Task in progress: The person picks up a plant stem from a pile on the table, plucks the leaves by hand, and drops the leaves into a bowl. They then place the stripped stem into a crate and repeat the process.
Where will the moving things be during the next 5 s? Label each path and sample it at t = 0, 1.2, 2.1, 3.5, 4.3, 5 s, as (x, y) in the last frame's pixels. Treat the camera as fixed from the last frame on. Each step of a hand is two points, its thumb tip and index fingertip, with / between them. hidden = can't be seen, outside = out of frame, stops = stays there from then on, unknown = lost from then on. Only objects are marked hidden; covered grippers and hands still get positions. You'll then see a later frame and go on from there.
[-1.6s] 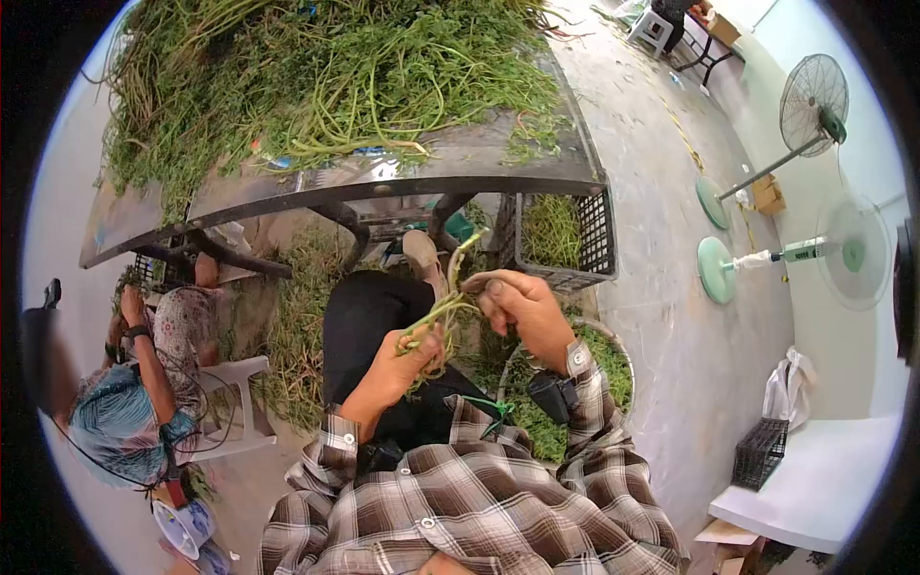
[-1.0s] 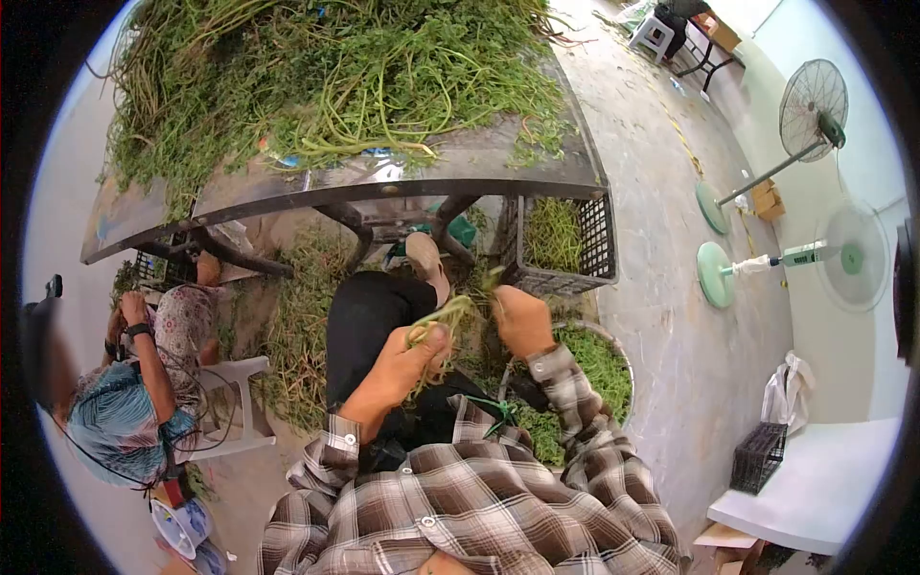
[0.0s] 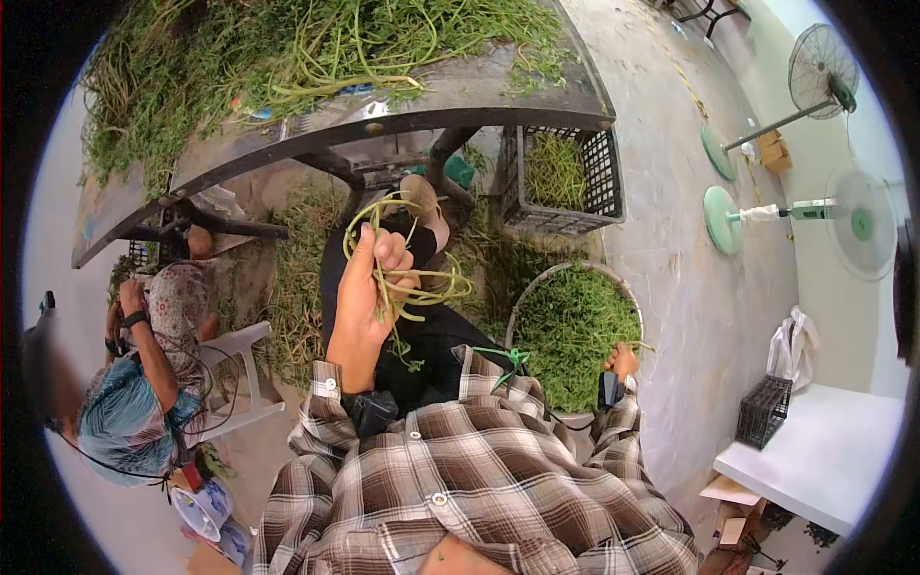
stripped curly green stem bunch: (402, 273) (396, 270) (417, 275) (472, 242) (465, 269) (490, 282)
left hand: (364, 224)/(380, 255) (367, 237)/(386, 257) (417, 251)/(435, 261) (396, 239)/(424, 248) (413, 240)/(437, 240) (434, 263)/(452, 259)
right hand: (619, 344)/(613, 345) (534, 309)/(532, 305) (494, 269)/(488, 275) (504, 265)/(488, 267) (489, 265)/(467, 290) (516, 281)/(501, 303)

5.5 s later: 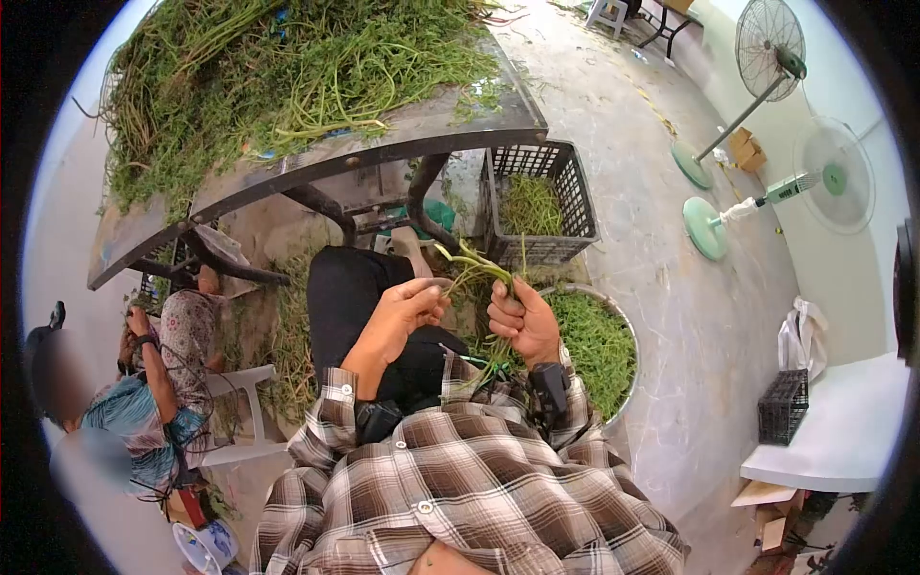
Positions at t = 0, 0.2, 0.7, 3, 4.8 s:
stripped curly green stem bunch: (484, 269) (481, 285) (518, 308) hidden hidden
left hand: (436, 286)/(447, 284) (450, 294)/(456, 296) (443, 297)/(441, 312) unknown
right hand: (519, 274)/(504, 291) (515, 288)/(499, 307) (542, 320)/(532, 335) unknown

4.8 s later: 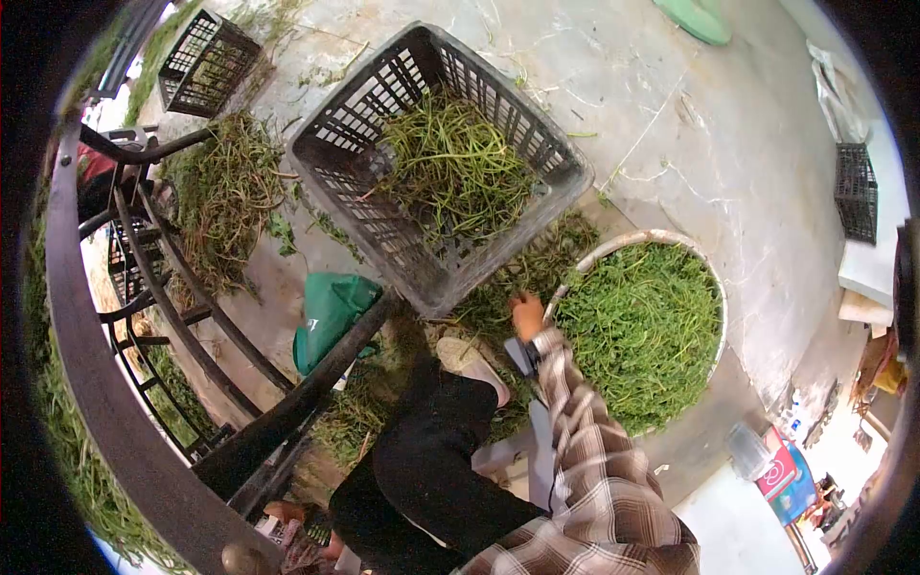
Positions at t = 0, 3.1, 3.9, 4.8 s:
stripped curly green stem bunch: hidden (466, 140) (396, 317) outside

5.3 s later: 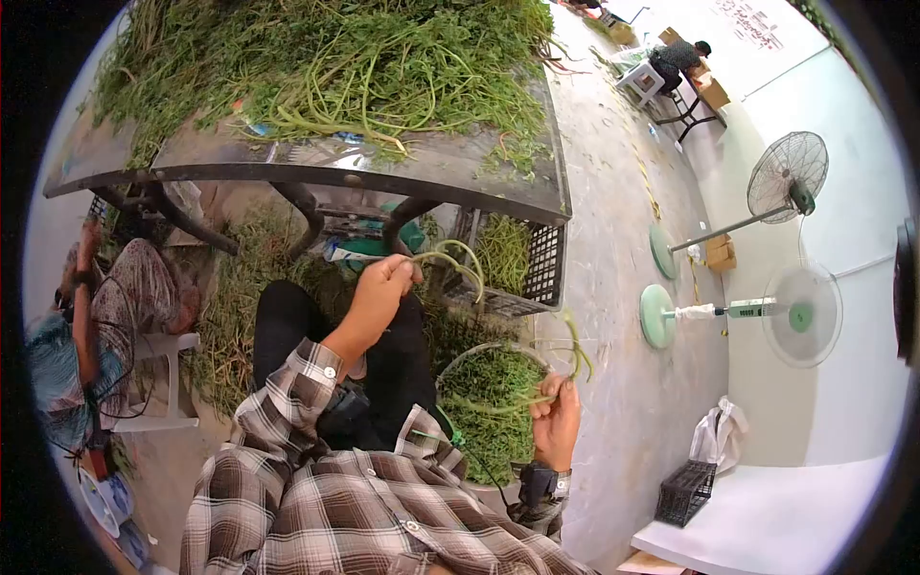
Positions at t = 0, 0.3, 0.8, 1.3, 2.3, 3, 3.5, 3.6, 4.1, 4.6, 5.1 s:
stripped curly green stem bunch: (553, 367) (505, 332) (487, 329) (537, 355) (480, 331) (548, 317) hidden hidden hidden hidden hidden
branched leafy green stem: hidden hidden hidden hidden hidden hidden hidden hidden (388, 76) outside hidden
left hand: (409, 264)/(415, 281) (432, 296)/(436, 315) (426, 307)/(420, 320) (385, 265)/(399, 279) (459, 334)/(466, 329) (439, 326)/(447, 311) (399, 304)/(409, 299) (395, 300)/(404, 296) (313, 304)/(332, 302) (262, 316)/(282, 315) (280, 316)/(300, 320)
right hand: (567, 381)/(552, 389) (547, 349)/(533, 352) (504, 345)/(494, 353) (541, 364)/(534, 372) (455, 355)/(450, 352) (528, 323)/(525, 328) (573, 239)/(564, 236) (562, 216)/(550, 212) (361, 135)/(373, 110) outside unknown

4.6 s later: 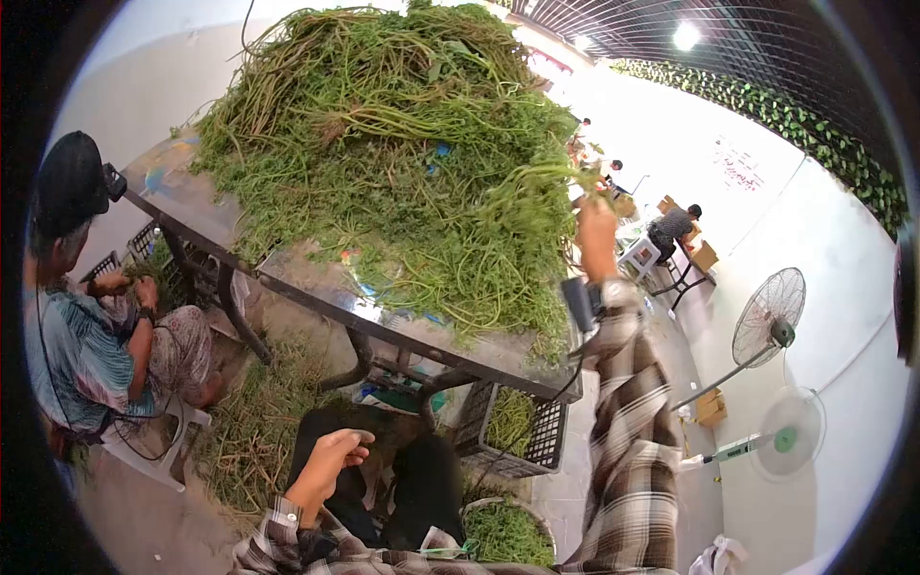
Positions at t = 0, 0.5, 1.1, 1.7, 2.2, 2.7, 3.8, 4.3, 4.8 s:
branched leafy green stem: (546, 187) (673, 126) (710, 141) (756, 165) (682, 260) (692, 254) (525, 374) (495, 385) (485, 390)
left hand: (355, 435)/(369, 439) (369, 439)/(382, 446) (378, 439)/(389, 444) (433, 366)/(421, 326) (536, 391)/(511, 327) (408, 417)/(413, 424) (485, 384)/(474, 315) (440, 348)/(444, 338) (478, 426)/(489, 363)
right hand: (582, 197)/(578, 206) (699, 161)/(684, 166) unknown

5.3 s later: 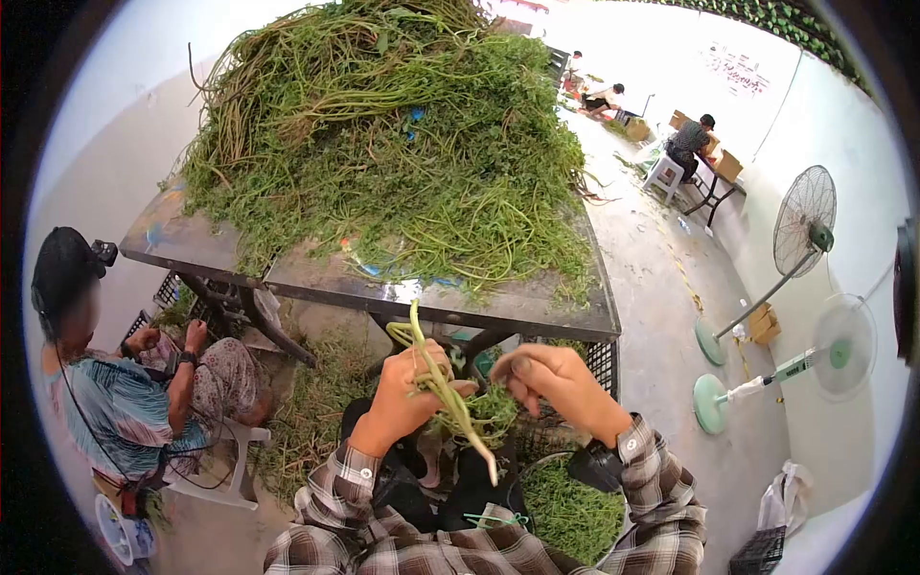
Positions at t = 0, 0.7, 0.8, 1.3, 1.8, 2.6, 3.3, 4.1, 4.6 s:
branched leafy green stem: (448, 391) (417, 393) (415, 388) (393, 384) (388, 384) (385, 385) (385, 389) (341, 382) (437, 395)
left hand: (465, 390)/(444, 379) (429, 359)/(416, 372) (424, 351)/(413, 346) (395, 330)/(403, 331) (361, 321)/(372, 323) (353, 329)/(364, 334) (334, 336)/(349, 339) (278, 328)/(290, 334) (458, 369)/(460, 358)
right hand: (518, 367)/(500, 375) (432, 340)/(423, 343) (436, 340)/(427, 343) (439, 374)/(430, 361) (458, 363)/(457, 357) (410, 403)/(422, 399) (444, 417)/(433, 421) (512, 421)/(507, 433) (467, 398)/(460, 403)

